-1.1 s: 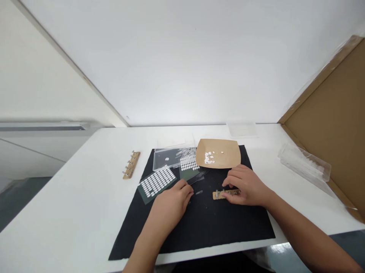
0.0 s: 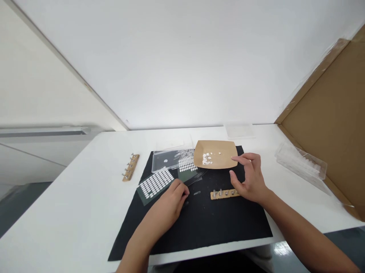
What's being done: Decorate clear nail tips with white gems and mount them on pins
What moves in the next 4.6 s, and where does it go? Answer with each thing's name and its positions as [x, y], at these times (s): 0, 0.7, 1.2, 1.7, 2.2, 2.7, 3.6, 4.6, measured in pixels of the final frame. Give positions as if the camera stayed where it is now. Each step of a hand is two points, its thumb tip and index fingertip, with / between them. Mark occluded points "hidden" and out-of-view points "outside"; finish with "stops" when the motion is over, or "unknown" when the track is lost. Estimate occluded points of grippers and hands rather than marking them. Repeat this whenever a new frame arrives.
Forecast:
black curved nail file: [191, 182] [191, 182] [191, 182] [191, 182] [191, 182] [191, 182] [190, 181] [205, 154]
clear nail tip: hidden [225, 171] [224, 175] [226, 177] [225, 176] [225, 169] [227, 170] [211, 147]
left hand: [185, 192]/[188, 196] [227, 171]/[220, 167] [227, 175]/[221, 175] [226, 178]/[226, 176] [226, 174]/[224, 177] [216, 171]/[220, 173] [181, 184]/[180, 187] [203, 157]/[205, 168]
right hand: [233, 172]/[232, 157] [226, 177]/[224, 168] [223, 181]/[225, 177] [225, 176]/[230, 181] [224, 180]/[227, 180] [227, 172]/[229, 175] [229, 172]/[232, 177] [213, 147]/[216, 151]

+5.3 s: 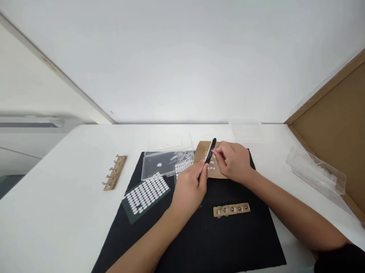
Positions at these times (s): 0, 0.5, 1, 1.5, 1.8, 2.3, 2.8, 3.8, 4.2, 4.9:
black curved nail file: [208, 159] [208, 160] [211, 162] [210, 164] [209, 164] [208, 165] [208, 165] [181, 194] stops
clear nail tip: [213, 151] [211, 150] [216, 148] [215, 152] [211, 160] [213, 154] [212, 156] [232, 203] [232, 205] [236, 208]
left hand: [207, 166]/[208, 177] [207, 168]/[209, 179] [209, 170]/[210, 184] [209, 169]/[208, 184] [208, 169]/[207, 183] [208, 170]/[207, 185] [208, 170]/[207, 185] [226, 205]/[233, 207] [232, 204]/[233, 204] [237, 213]/[229, 185]
right hand: [214, 154]/[219, 160] [213, 153]/[219, 160] [218, 150]/[222, 157] [219, 151]/[223, 158] [216, 156]/[219, 163] [216, 155]/[221, 160] [216, 156]/[220, 162] [237, 201]/[248, 212] [237, 209]/[237, 216] [234, 209]/[239, 203]

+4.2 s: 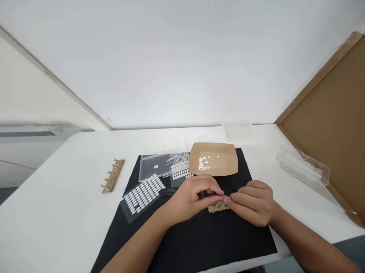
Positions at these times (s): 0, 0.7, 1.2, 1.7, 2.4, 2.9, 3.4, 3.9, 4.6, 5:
left hand: [222, 196]/[224, 197] [228, 205]/[222, 181] [225, 199]/[220, 187] [221, 207]/[221, 204] [213, 209]/[220, 207] [219, 211]/[222, 210] [222, 214]/[231, 209] [226, 211]/[226, 212] [187, 168]/[192, 171] [184, 170]/[187, 169]
right hand: [229, 202]/[229, 208] [225, 202]/[230, 196] [226, 207]/[232, 198] [226, 211]/[233, 200] [225, 211]/[233, 201] [225, 212]/[233, 203] [225, 210]/[234, 202] [226, 206]/[232, 203] [209, 217]/[209, 213] [180, 221]/[182, 222]

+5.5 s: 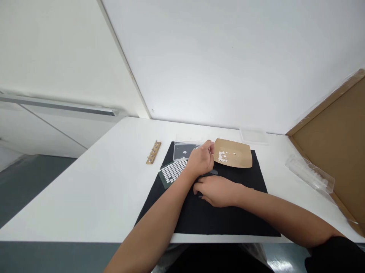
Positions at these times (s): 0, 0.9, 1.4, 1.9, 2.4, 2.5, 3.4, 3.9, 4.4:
black curved nail file: [215, 162] [215, 162] [215, 162] [221, 172] [234, 147] [238, 149] [245, 150] [248, 152] [248, 152]
left hand: [209, 154]/[213, 152] [209, 164]/[214, 164] [206, 177]/[210, 171] [207, 176]/[210, 176] [223, 153]/[224, 153] [226, 156]/[228, 154] [232, 162]/[234, 155] [235, 164]/[237, 158] [235, 164]/[237, 158]
right hand: [203, 197]/[197, 195] [210, 195]/[210, 197] [238, 152]/[234, 152] [246, 148]/[243, 152] [242, 156]/[239, 156] [240, 156]/[239, 157] [242, 154]/[240, 154] [242, 155]/[243, 158] [245, 151]/[247, 158]

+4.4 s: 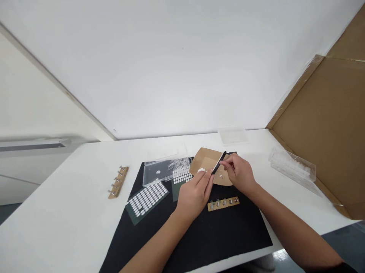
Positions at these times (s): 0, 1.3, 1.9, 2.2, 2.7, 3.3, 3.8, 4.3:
clear nail tip: [220, 162] [219, 169] [219, 168] [220, 164] [217, 169] [218, 166] [219, 164] [216, 166]
right hand: [222, 160]/[226, 166] [220, 165]/[219, 166] [221, 167]/[222, 171] stops

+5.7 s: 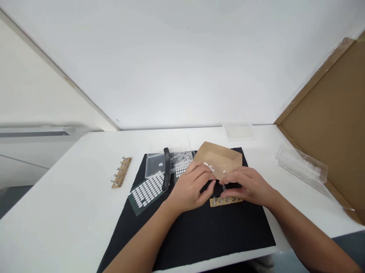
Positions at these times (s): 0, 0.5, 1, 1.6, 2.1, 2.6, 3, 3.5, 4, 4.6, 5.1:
clear nail tip: [224, 186] [233, 197] stops
clear nail tip: hidden hidden hidden hidden hidden [196, 199] [196, 199] hidden hidden hidden [230, 177]
left hand: [212, 182]/[216, 182] [231, 221]/[227, 198] [233, 215]/[229, 197] [234, 214]/[231, 200] [235, 211]/[237, 201] [195, 187]/[203, 188] [190, 203]/[195, 197] [195, 198]/[197, 198] [199, 200]/[199, 199] [191, 192]/[192, 196] [232, 178]/[231, 184]
right hand: [223, 198]/[225, 186] [234, 204]/[237, 193] [235, 206]/[241, 197] [234, 201]/[241, 198] [232, 202]/[238, 196] [235, 194]/[239, 186] [236, 188]/[239, 183] [235, 189]/[239, 185] [234, 187]/[237, 184] [235, 181]/[237, 182] [230, 185]/[227, 180]

